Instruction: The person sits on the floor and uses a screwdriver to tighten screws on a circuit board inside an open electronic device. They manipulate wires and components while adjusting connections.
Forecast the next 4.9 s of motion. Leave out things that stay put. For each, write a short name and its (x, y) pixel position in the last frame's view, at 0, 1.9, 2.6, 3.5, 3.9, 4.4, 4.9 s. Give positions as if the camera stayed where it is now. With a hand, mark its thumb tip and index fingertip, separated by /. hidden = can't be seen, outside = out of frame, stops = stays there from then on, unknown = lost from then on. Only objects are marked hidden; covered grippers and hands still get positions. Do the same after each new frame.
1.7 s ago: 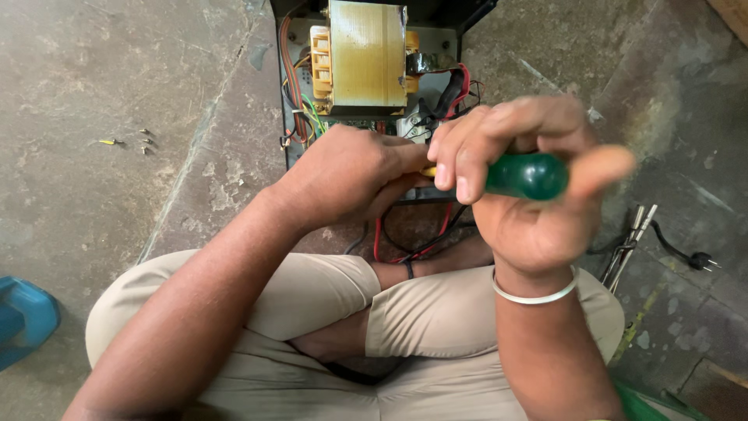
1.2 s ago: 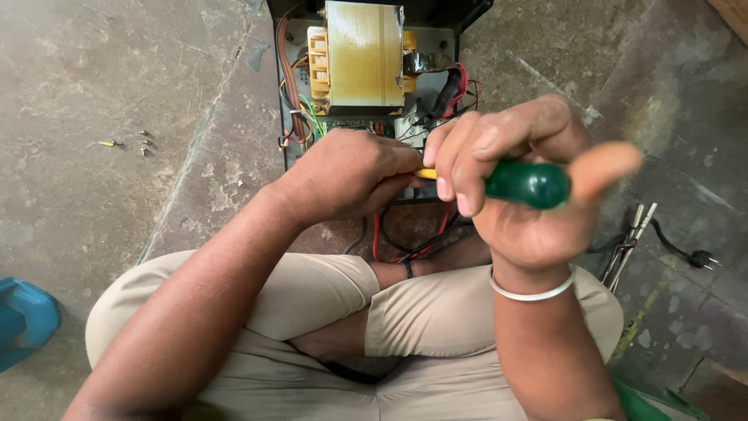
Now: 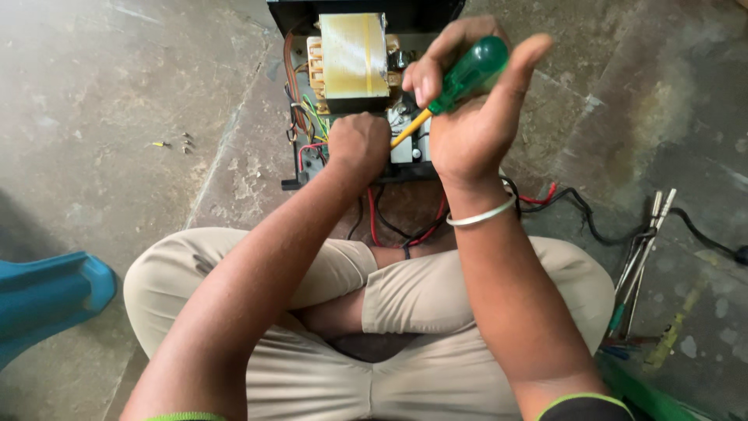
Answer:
green-handled screwdriver with yellow shaft: (444, 99) hidden (574, 77) (595, 70) (577, 101) (575, 105) (531, 88)
thin red and black wire: (454, 89) (454, 89) (454, 89) (447, 103) (442, 112) stops
left hand: (376, 138)/(376, 143) (157, 162)/(141, 157) (213, 95)/(206, 103) (400, 137)/(390, 126) (390, 132)/(388, 127) (384, 129)/(389, 124) (385, 127)/(393, 122)

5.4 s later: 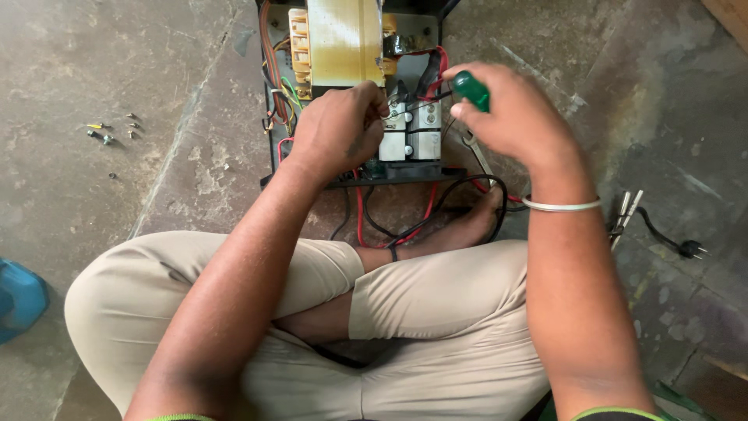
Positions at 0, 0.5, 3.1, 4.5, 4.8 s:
green-handled screwdriver with yellow shaft: (472, 94) (637, 86) hidden (565, 73) (583, 66)
thin red and black wire: (432, 98) (457, 137) hidden (495, 110) hidden
left hand: (375, 123)/(380, 111) (416, 165)/(407, 164) unknown
right hand: (451, 110)/(449, 71) (599, 58)/(579, 33) outside/(648, 53) outside/(697, 38) outside/(694, 20)

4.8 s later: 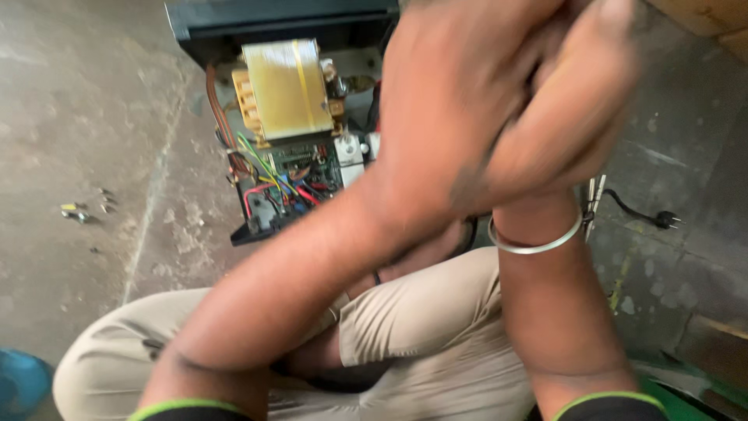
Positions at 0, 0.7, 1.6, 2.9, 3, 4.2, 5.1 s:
green-handled screwdriver with yellow shaft: (485, 88) (518, 71) (509, 67) (517, 87) (522, 81) (521, 82) (501, 63)
left hand: (613, 25)/outside (438, 131)/(428, 120) (433, 128)/(417, 114) (431, 136)/(428, 105) (430, 137)/(433, 112) (397, 146)/(409, 125) (398, 137)/(395, 131)
right hand: (652, 43)/(576, 37) (629, 84)/(540, 24) (650, 57)/(521, 19) (733, 82)/(554, 38) (730, 41)/(549, 48) (684, 21)/(510, 54) (680, 37)/(524, 42)

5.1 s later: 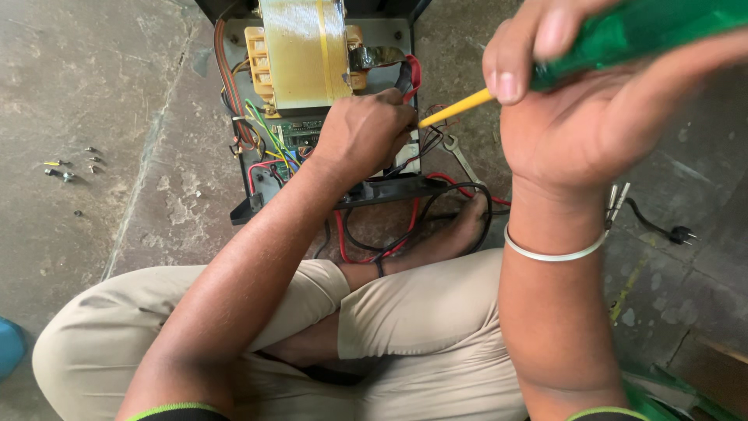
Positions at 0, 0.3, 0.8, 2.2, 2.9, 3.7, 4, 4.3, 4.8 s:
green-handled screwdriver with yellow shaft: (549, 72) (556, 72) (564, 95) (559, 104) (577, 84) (557, 106) (560, 107) (565, 108) (573, 110)
left hand: (407, 133)/(404, 127) (405, 133)/(403, 128) (414, 132)/(415, 122) (414, 120)/(431, 90) (425, 121)/(433, 106) unknown
right hand: outside/(582, 51) outside/(573, 75) outside/(600, 82) outside/(581, 110) outside/(595, 75) outside/(651, 101) outside/(639, 108) outside/(609, 118) outside/(615, 90)

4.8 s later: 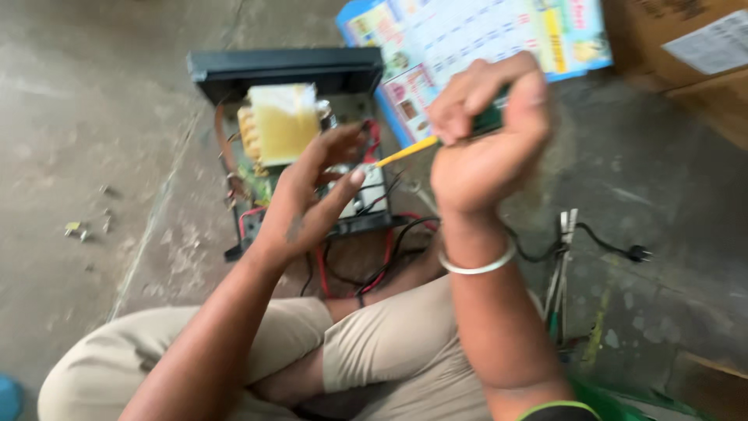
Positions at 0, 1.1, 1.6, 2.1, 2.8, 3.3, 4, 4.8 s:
green-handled screwdriver with yellow shaft: (450, 134) (416, 126) (448, 140) (446, 140) (477, 128) (468, 129) (433, 133) (405, 107)
left hand: (364, 172)/(360, 124) (381, 147)/(371, 146) (396, 161)/(388, 153) (392, 168)/(408, 141) (386, 159)/(402, 139) (402, 162)/(402, 146) (405, 166)/(392, 149) (400, 159)/(387, 146)
right hand: (540, 82)/(478, 119) (464, 65)/(441, 60) (506, 96)/(458, 117) (506, 86)/(473, 114) (565, 113)/(491, 91) (577, 102)/(474, 95) (487, 115)/(432, 107) (395, 133)/(403, 105)

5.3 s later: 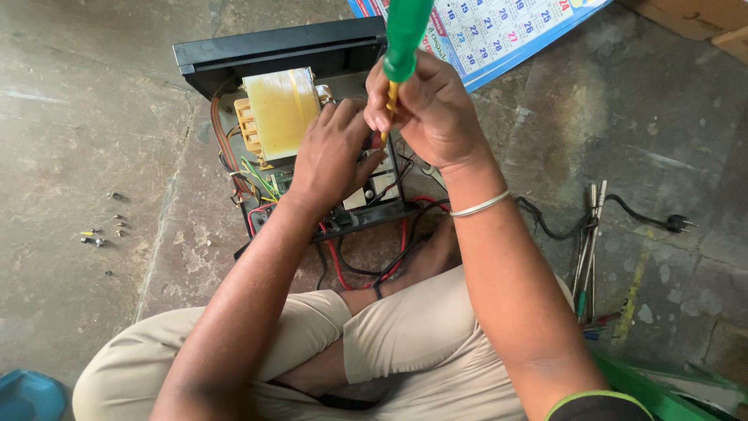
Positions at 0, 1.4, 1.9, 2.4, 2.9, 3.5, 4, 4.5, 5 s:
green-handled screwdriver with yellow shaft: (396, 72) (393, 73) (378, 58) (451, 40) (451, 48) (484, 76) (481, 92) (425, 81) (398, 87)
left hand: (382, 157)/(370, 134) (375, 161)/(381, 132) (376, 158)/(376, 138) (374, 159)/(379, 151) (379, 158)/(374, 145) (378, 164)/(367, 143) (363, 172)/(369, 166) (259, 174)/(255, 161) (106, 211)/(106, 203)
right hand: (410, 87)/(386, 93) (403, 83)/(383, 102) (399, 62)/(364, 101) (486, 38)/(413, 80) (497, 21)/(421, 70) (545, 16)/(476, 68) (553, 8)/(497, 82) (467, 47)/(395, 73) (444, 60)/(386, 73)

